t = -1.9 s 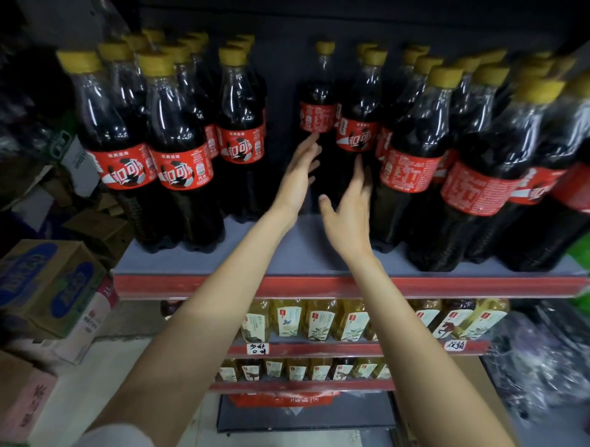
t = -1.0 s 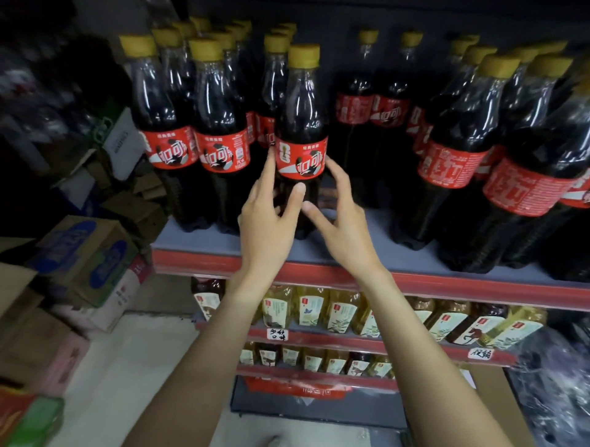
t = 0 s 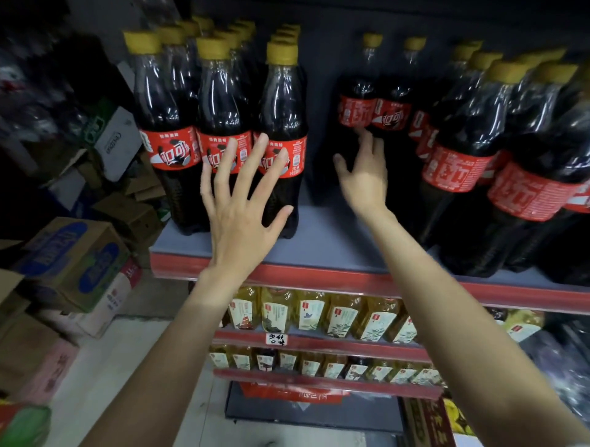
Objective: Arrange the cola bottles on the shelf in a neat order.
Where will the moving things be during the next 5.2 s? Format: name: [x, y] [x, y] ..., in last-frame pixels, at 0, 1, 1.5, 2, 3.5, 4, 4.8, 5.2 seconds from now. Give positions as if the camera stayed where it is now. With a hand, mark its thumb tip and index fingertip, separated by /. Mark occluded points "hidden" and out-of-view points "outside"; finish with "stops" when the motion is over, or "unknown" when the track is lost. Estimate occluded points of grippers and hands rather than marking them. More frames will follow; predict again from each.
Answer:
cola bottle with yellow cap: [356, 113] [339, 112] [321, 108] [323, 105] hidden hidden hidden hidden
cola bottle with yellow cap: [391, 118] [391, 118] [391, 118] [390, 117] [324, 123] [323, 119] [323, 119] hidden
cola bottle with yellow cap: [455, 169] [455, 169] [455, 169] [455, 169] [455, 169] [455, 169] [344, 146] [332, 138]
left hand: [286, 202]/[278, 149] [287, 199]/[277, 153] [286, 198]/[276, 155] [285, 198]/[276, 155] [285, 198]/[278, 157] [401, 170]/[412, 162] [333, 193]/[326, 169] [322, 180]/[314, 164]
right hand: [340, 155]/[357, 129] [323, 151]/[362, 101] [314, 139]/[346, 94] [349, 163]/[377, 122] [322, 173]/[338, 124] [422, 236]/[455, 206] [320, 197]/[361, 144] [314, 190]/[348, 138]

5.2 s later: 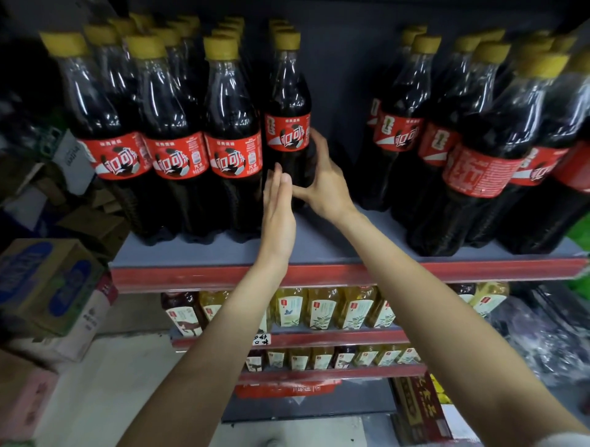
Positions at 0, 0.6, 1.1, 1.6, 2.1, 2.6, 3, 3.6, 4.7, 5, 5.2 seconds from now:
cola bottle with yellow cap: [397, 132] [397, 132] [369, 149] [307, 155] [287, 154] stops
cola bottle with yellow cap: [375, 112] [375, 112] [375, 112] [375, 112] [375, 112] [375, 112] [391, 110] [364, 120] [317, 103] stops
left hand: [283, 175]/[275, 160] [373, 165]/[355, 135] [368, 179]/[344, 136] [310, 199]/[281, 160] [282, 204]/[267, 170] [365, 141]/[359, 119] [385, 115]/[368, 97] [369, 164]/[359, 112] [300, 167]/[282, 106] [355, 165]/[359, 127] [406, 172]/[402, 142]
right hand: [279, 186]/[308, 130] [369, 204]/[396, 166] [357, 202]/[393, 151] [299, 207]/[325, 156] [279, 206]/[306, 158] [360, 184]/[390, 142] [363, 175]/[397, 128] [346, 169]/[380, 116] [314, 143]/[335, 96] [370, 140]/[361, 126] [460, 207]/[455, 186]

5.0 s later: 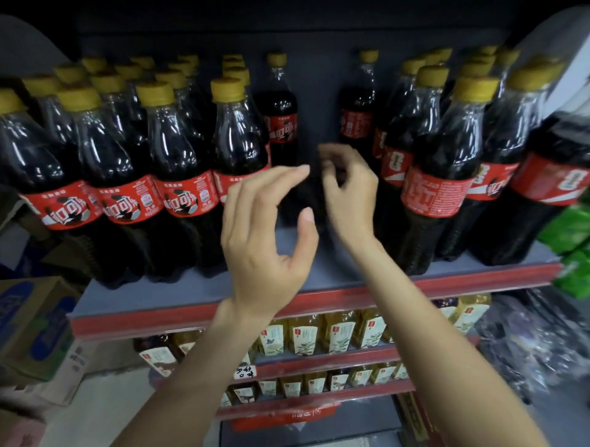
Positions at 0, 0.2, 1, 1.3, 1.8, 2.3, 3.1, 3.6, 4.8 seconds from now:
cola bottle with yellow cap: [434, 192] [434, 192] [339, 178] [346, 186] [329, 171] [299, 142] [318, 144] [318, 144] hidden
cola bottle with yellow cap: [397, 166] [397, 166] [397, 166] [397, 166] [397, 166] [397, 166] [406, 166] [360, 180] [352, 157]
left hand: [304, 200]/[301, 164] [361, 200]/[354, 171] [343, 202]/[319, 164] [367, 200]/[312, 150] [310, 194]/[294, 157] [267, 208]/[235, 154] [399, 188]/[380, 153] [371, 198]/[337, 154] [380, 209]/[376, 188]
right hand: [332, 165]/[322, 151] [419, 232]/[412, 210] [349, 231]/[366, 193] [324, 238]/[371, 161] [316, 226]/[356, 145] [291, 188]/[321, 120] [403, 237]/[422, 195] [357, 232]/[386, 169] [440, 220]/[430, 202]

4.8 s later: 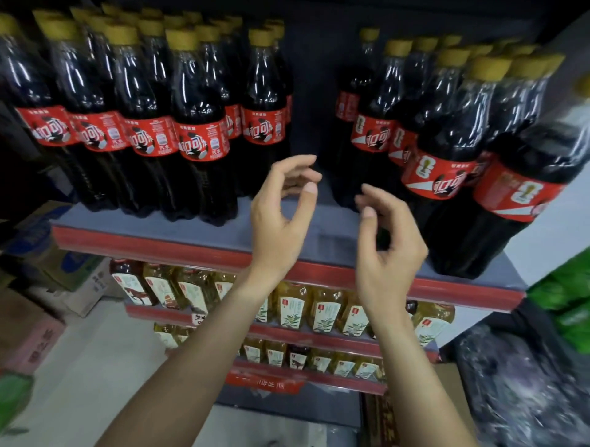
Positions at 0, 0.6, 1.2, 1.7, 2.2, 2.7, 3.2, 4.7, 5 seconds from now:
cola bottle with yellow cap: [436, 173] [407, 174] [273, 150] [254, 145] stops
cola bottle with yellow cap: [372, 134] [372, 134] [372, 134] [372, 134] [372, 134] [375, 132] [349, 141] [314, 100] [312, 100]
left hand: [311, 183]/[312, 161] [399, 215]/[377, 153] [269, 183]/[238, 136] [239, 173]/[227, 145] [360, 172]/[342, 130] [365, 172]/[348, 112] [340, 181]/[325, 118] [265, 169]/[253, 127] [262, 170]/[252, 127]
right hand: [372, 207]/[367, 187] [385, 222]/[434, 168] [272, 202]/[300, 137] [251, 197]/[283, 134] [368, 212]/[377, 180] [358, 200]/[386, 152] [330, 190]/[377, 130] [313, 147]/[321, 95] [315, 147]/[324, 97]

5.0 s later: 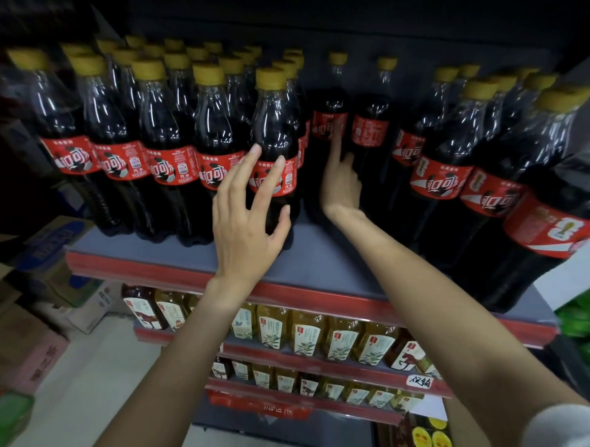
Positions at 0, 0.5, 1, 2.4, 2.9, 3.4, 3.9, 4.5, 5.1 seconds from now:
cola bottle with yellow cap: [370, 133] [371, 133] [360, 141] [326, 141] [326, 140] [326, 140] [326, 140] hidden hidden
cola bottle with yellow cap: [440, 178] [440, 178] [440, 178] [440, 178] [440, 178] [440, 177] [348, 170] [328, 159] [338, 161]
left hand: [281, 198]/[273, 157] [283, 199]/[278, 159] [280, 197]/[275, 158] [282, 198]/[278, 159] [302, 203]/[298, 175] [433, 205]/[410, 154] [345, 204]/[324, 149] [336, 199]/[315, 171] [490, 263]/[490, 217]
right hand: [330, 171]/[340, 122] [359, 174]/[379, 127] [347, 190]/[377, 130] [314, 181]/[353, 121] [342, 195]/[362, 149] [410, 237]/[457, 199] [332, 220]/[373, 157] [318, 206]/[353, 148] [518, 285]/[581, 256]

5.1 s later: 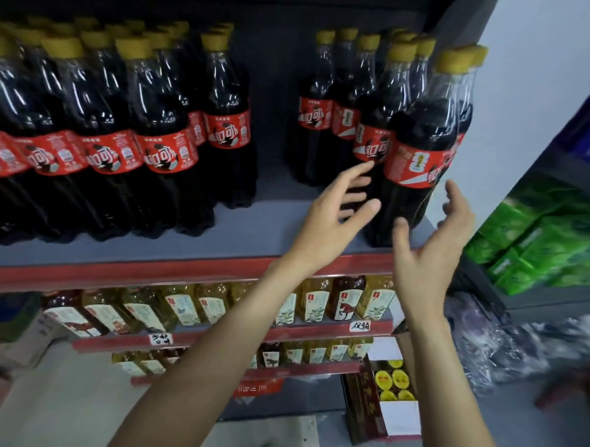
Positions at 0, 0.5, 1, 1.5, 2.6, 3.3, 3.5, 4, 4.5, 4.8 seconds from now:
cola bottle with yellow cap: [417, 164] [324, 163] [237, 150] [223, 148] stops
cola bottle with yellow cap: [315, 114] [315, 114] [315, 114] [315, 114] [296, 118] [269, 102] [268, 102] [269, 99] [269, 99] hidden
cola bottle with yellow cap: [374, 143] [374, 143] [374, 143] [374, 143] [374, 143] [374, 143] [374, 143] [372, 143] [299, 131] [274, 116]
left hand: [375, 203]/[371, 164] [335, 202]/[296, 150] [238, 186]/[203, 149] [230, 184]/[209, 146] [299, 136]/[277, 93] [243, 172]/[220, 118] [243, 173]/[221, 123] [243, 175]/[221, 127] [244, 194]/[212, 146] [245, 197]/[200, 149]
right hand: [401, 219]/[442, 186] [324, 212]/[353, 158] [245, 204]/[264, 141] [271, 175]/[277, 137] [292, 154]/[318, 104] [267, 140]/[282, 92] [272, 152]/[281, 103] [349, 188]/[391, 147] [292, 176]/[326, 107] [274, 159]/[293, 96]

